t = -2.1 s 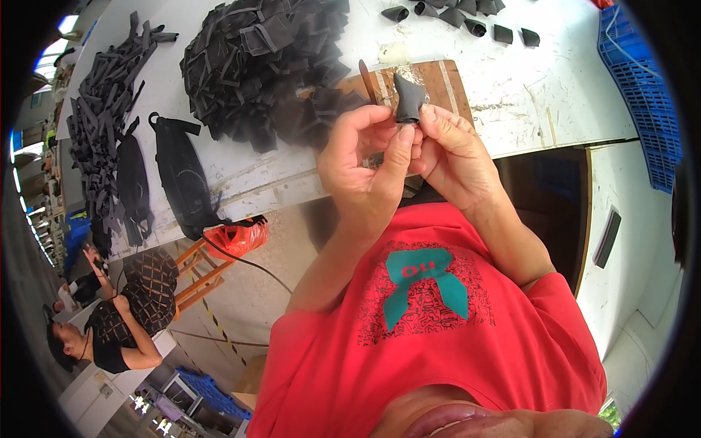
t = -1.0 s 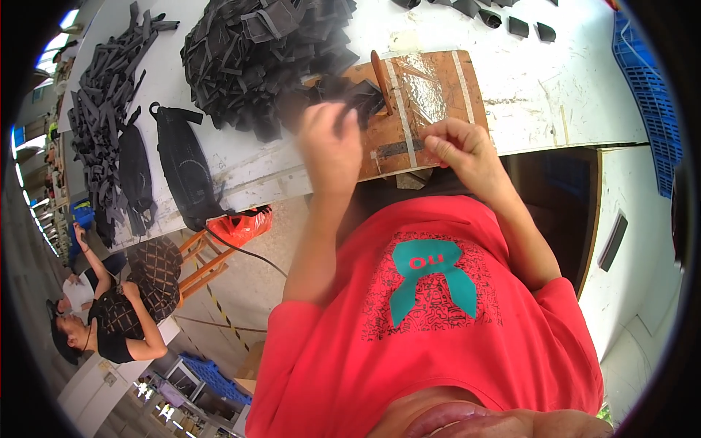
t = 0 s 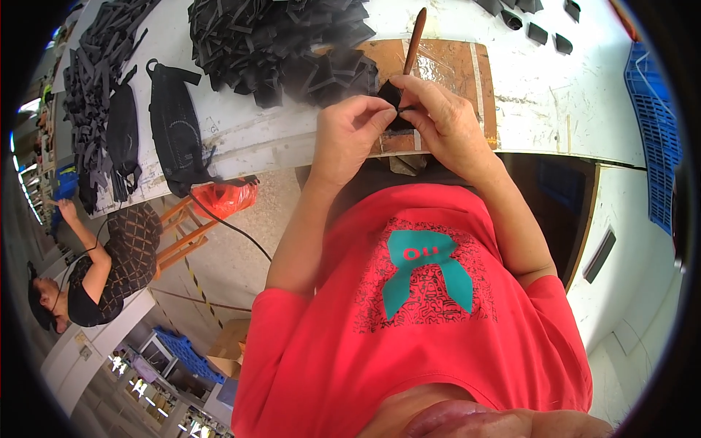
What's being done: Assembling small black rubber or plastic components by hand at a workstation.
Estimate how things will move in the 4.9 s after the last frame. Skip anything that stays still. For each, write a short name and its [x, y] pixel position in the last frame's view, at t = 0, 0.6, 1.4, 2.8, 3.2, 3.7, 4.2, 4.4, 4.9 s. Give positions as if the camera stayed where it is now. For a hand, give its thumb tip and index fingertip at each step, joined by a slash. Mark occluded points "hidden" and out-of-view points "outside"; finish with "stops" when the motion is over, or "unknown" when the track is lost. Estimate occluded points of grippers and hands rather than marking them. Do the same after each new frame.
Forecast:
small black fabric sleeve: [392, 104] [379, 105] [428, 116] hidden hidden hidden [348, 98] [356, 94] [379, 88]
left hand: [388, 113]/[387, 109] [362, 109]/[365, 109] [406, 124]/[408, 130] [370, 106]/[367, 112] [354, 115]/[350, 117] [345, 111]/[337, 102] [332, 113]/[326, 108] [349, 115]/[337, 103] [356, 113]/[346, 99]
right hand: [410, 114]/[398, 84] [431, 114]/[426, 94] [451, 116]/[444, 98] [375, 93]/[378, 90] [364, 109]/[362, 96] [358, 80]/[362, 82] [349, 79]/[359, 87] [351, 74]/[350, 84] [381, 66]/[368, 72]

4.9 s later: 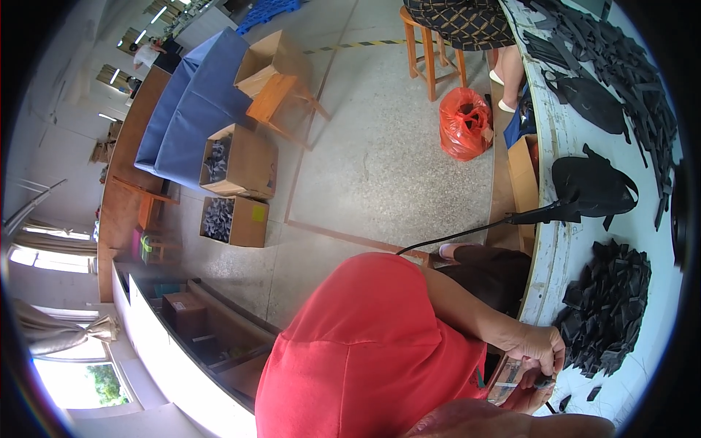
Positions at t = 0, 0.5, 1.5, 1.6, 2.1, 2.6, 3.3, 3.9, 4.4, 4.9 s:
small black fabric sleeve: [543, 380] [508, 398] [554, 419] [555, 423] [559, 417] [568, 411] [564, 407] [534, 423] [524, 413] hidden
left hand: [546, 376]/[553, 372] [515, 387]/[521, 390] [558, 418]/[565, 422] [559, 417]/[566, 421] [557, 420]/[564, 423] [582, 394]/[581, 401] [557, 407]/[557, 403] [535, 418]/[540, 415] [514, 409]/[519, 408] [534, 353]/[545, 354]
right hand: [550, 379]/[548, 363] [517, 408]/[513, 400] [561, 423]/[548, 415] [560, 432]/[554, 420] [553, 418]/[554, 422] [555, 421]/[553, 425] [555, 421]/[557, 425] [526, 431]/[521, 424] [513, 424]/[519, 428] [515, 429]/[518, 426]

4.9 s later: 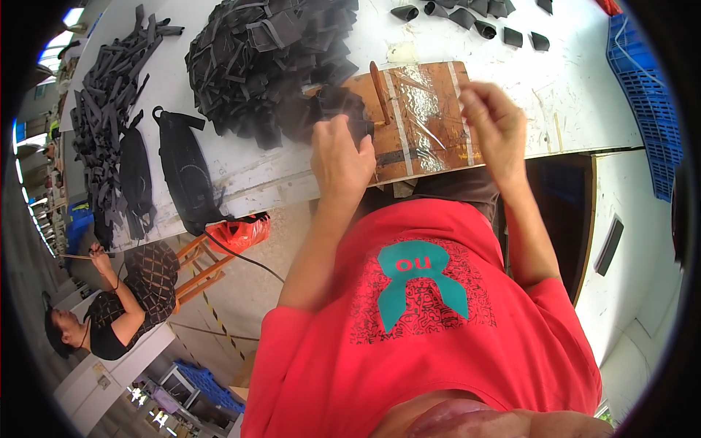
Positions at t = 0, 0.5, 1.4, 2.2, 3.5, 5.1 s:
small black fabric sleeve: hidden [386, 157] [396, 161] [393, 145] [374, 83] [361, 79]
left hand: [355, 136]/[347, 121] [375, 155]/[362, 135] [383, 157]/[386, 156] [391, 144]/[387, 142] [325, 73]/[350, 51] [320, 97]/[322, 84]
right hand: [464, 98]/[459, 91] [387, 144]/[380, 147] [393, 156]/[395, 152] [402, 139]/[405, 139] [383, 28]/[395, 72] [406, 50]/[402, 58]

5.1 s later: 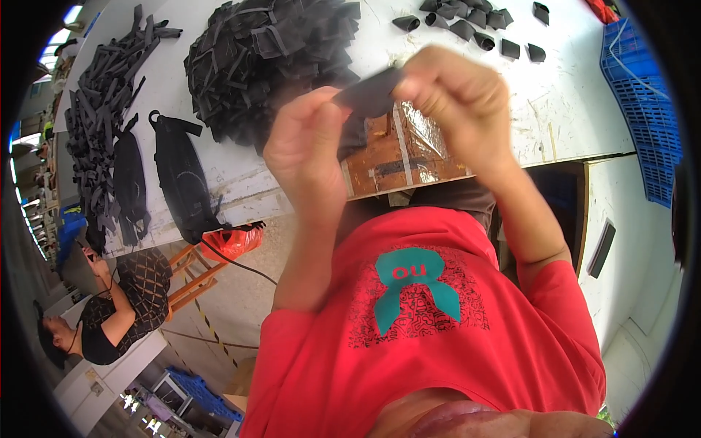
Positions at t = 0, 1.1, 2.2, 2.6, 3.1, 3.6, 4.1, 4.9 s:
small black fabric sleeve: hidden [385, 148] [376, 145] [388, 152] [389, 113] [365, 91] [375, 98] hidden
left hand: [327, 111]/[330, 98] [347, 169]/[350, 165] [366, 156]/[358, 148] [371, 150]/[368, 141] [363, 110]/[369, 93] [321, 93]/[333, 76] [356, 101]/[363, 90] [336, 120]/[335, 117]
right hand: [415, 67]/[410, 74] [387, 158]/[389, 149] [391, 154]/[392, 147] [408, 136]/[405, 150] [391, 77]/[393, 110] [376, 118]/[393, 87] [397, 109]/[405, 100] [414, 123]/[404, 140]

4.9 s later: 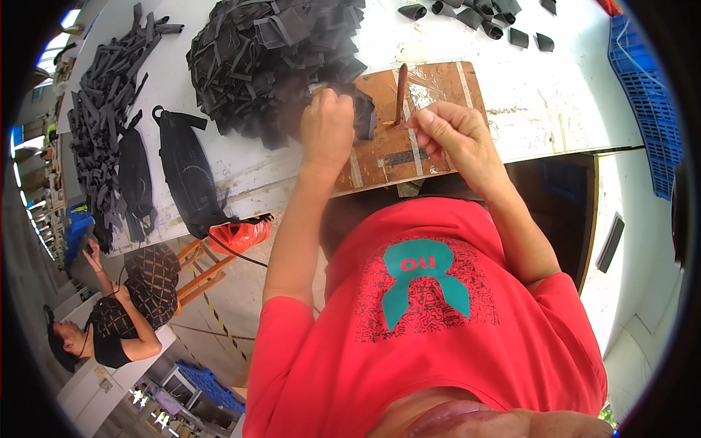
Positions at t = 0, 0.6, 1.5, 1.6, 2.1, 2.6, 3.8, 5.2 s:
small black fabric sleeve: hidden hidden [395, 116] [395, 117] [390, 124] [389, 121] [405, 95] hidden
left hand: [344, 110]/[343, 107] [335, 95]/[335, 96] [380, 131]/[381, 127] [378, 130]/[380, 126] [380, 132]/[383, 131] [372, 135]/[359, 115] [386, 80]/[367, 45] [343, 113]/[342, 98]
right hand: [424, 111]/[414, 129] [398, 138]/[401, 145] [401, 140]/[400, 132] [401, 140]/[400, 132] [406, 135]/[405, 130] [404, 133]/[409, 120] [418, 72]/[413, 70] [444, 83]/[428, 97]

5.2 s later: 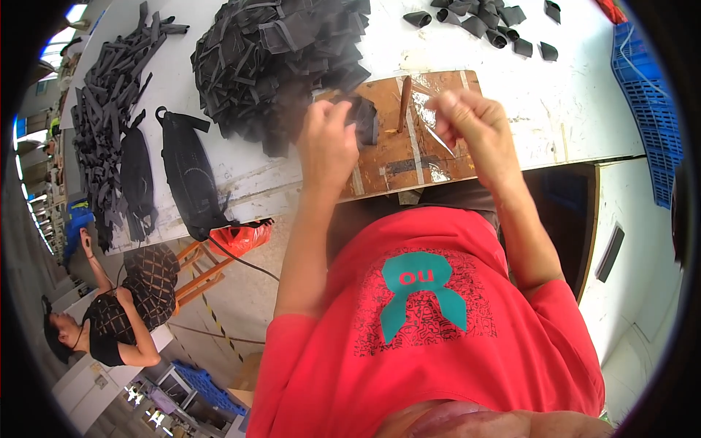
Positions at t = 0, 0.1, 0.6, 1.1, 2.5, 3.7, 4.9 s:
small black fabric sleeve: hidden hidden hidden [400, 135] [375, 87] hidden hidden
left hand: [345, 121]/[344, 105] [347, 122]/[346, 109] [349, 116]/[349, 117] [377, 139]/[373, 128] [319, 99]/[329, 73] [348, 117]/[347, 109] [391, 167]/[393, 163]
right hand: [446, 93]/[430, 107] [433, 117]/[420, 135] [398, 153]/[399, 151] [410, 137]/[412, 129] [392, 111]/[409, 90] [418, 136]/[412, 155] [411, 154]/[423, 140]

